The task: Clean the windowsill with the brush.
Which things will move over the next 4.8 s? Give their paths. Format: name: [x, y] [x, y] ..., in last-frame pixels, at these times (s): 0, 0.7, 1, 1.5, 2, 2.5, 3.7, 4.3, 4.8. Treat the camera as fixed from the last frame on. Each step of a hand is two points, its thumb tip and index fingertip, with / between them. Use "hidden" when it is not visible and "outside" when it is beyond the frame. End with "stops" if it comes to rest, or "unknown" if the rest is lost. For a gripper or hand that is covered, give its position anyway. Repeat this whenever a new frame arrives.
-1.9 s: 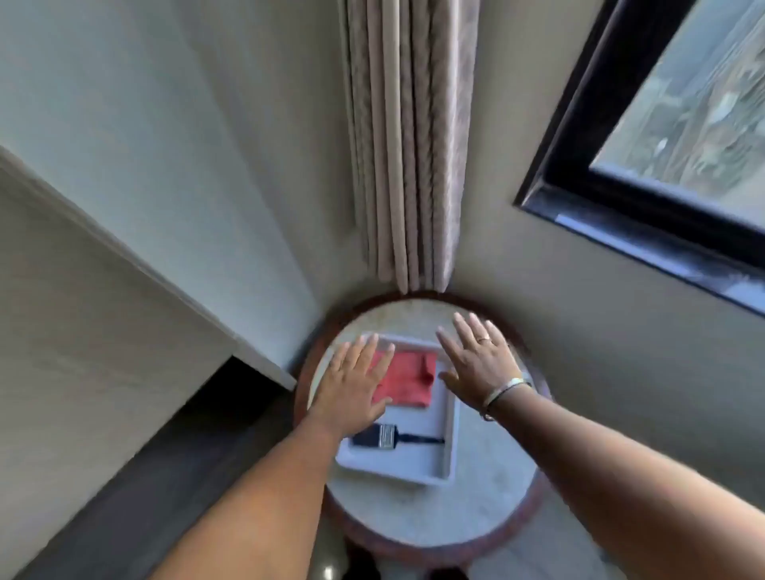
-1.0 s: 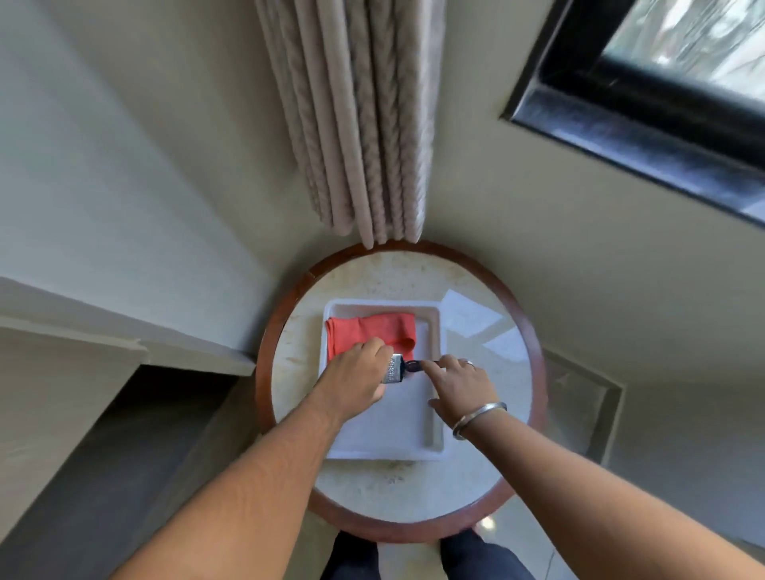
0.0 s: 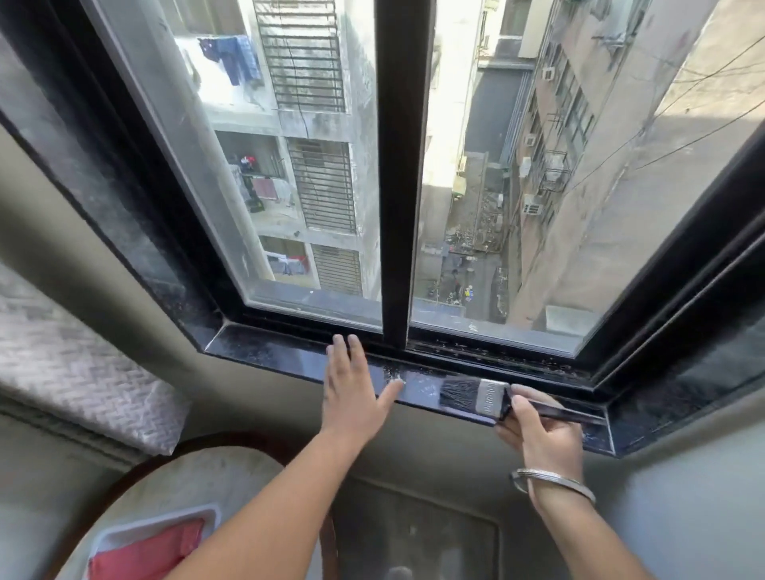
black paintbrush with metal band: [502, 401] [471, 346] [562, 369] [479, 363] [567, 378] [579, 376] [548, 369] [589, 376] [601, 371]
left hand: [398, 379]/[350, 337] [384, 334]/[329, 323] stops
right hand: [516, 400]/[512, 392] [473, 375]/[468, 355] [561, 399]/[565, 373] [486, 403]/[473, 377] [561, 414]/[550, 394] [577, 397]/[571, 385] [547, 396]/[543, 379] [587, 395]/[591, 370] [597, 374]/[598, 365]

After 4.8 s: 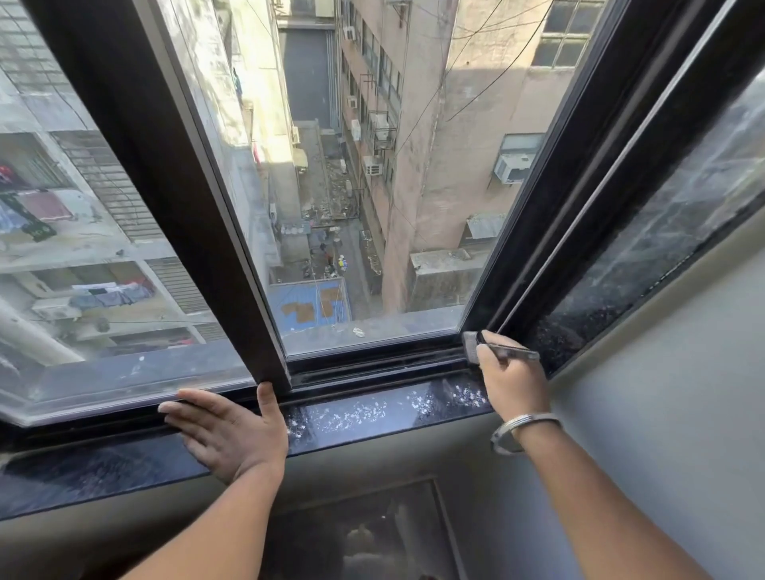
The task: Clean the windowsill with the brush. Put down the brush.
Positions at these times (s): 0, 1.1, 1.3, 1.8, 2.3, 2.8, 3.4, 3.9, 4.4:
black paintbrush with metal band: [488, 348] [470, 362] [433, 373] [385, 371] [410, 374] [433, 390] [400, 395] [160, 447] [102, 455]
left hand: [260, 381]/[185, 396] [259, 380]/[182, 399] [259, 381]/[182, 397] [259, 381]/[181, 398] [260, 381]/[182, 398] [259, 382]/[184, 397] [286, 413]/[205, 373] [122, 492]/[120, 433] [18, 536]/[48, 487]
right hand: [482, 346]/[480, 335] [467, 365]/[466, 341] [430, 373]/[428, 346] [380, 376]/[374, 350] [408, 380]/[402, 352] [438, 412]/[420, 379] [433, 375]/[409, 385] [216, 427]/[225, 441] [157, 453]/[181, 469]

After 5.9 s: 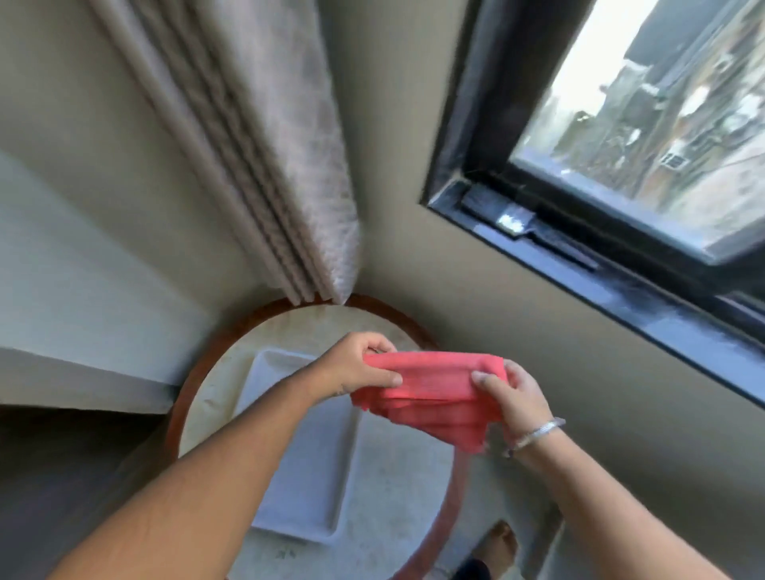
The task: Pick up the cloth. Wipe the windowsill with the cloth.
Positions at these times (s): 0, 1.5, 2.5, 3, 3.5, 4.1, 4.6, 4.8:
red cloth: [430, 395] outside outside outside outside outside outside outside
left hand: [401, 382]/[395, 363] [613, 238]/[540, 207] [610, 240]/[539, 207] [760, 387]/outside [758, 381]/outside outside [740, 368]/outside [648, 293]/[642, 218]
right hand: [470, 377]/[475, 371] outside outside outside outside outside outside outside

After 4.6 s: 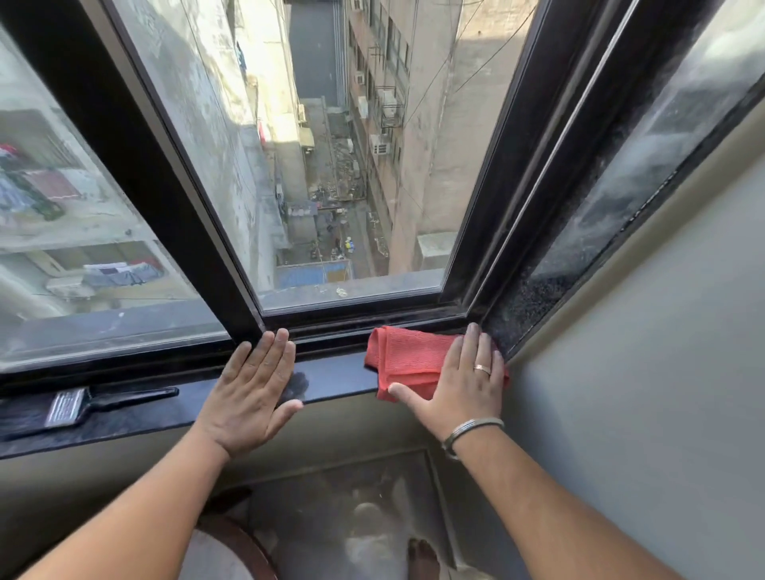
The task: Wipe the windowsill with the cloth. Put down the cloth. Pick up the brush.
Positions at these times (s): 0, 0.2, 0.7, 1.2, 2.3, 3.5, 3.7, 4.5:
black paintbrush with metal band: [82, 405] [82, 405] [82, 405] [82, 405] [82, 405] [82, 405] [82, 405] outside
red cloth: [428, 362] [422, 368] [254, 403] [449, 363] [261, 516] outside stops
left hand: [300, 393]/[289, 336] [205, 391]/[152, 344] [156, 372]/[72, 349] [166, 373]/[74, 349] [224, 538]/[224, 459] outside outside outside
right hand: [392, 380]/[464, 340] [373, 360]/[428, 339] [188, 443]/[209, 396] [421, 375]/[444, 347] [233, 525]/[258, 484] outside [53, 554]/[55, 540] [65, 568]/[61, 552]

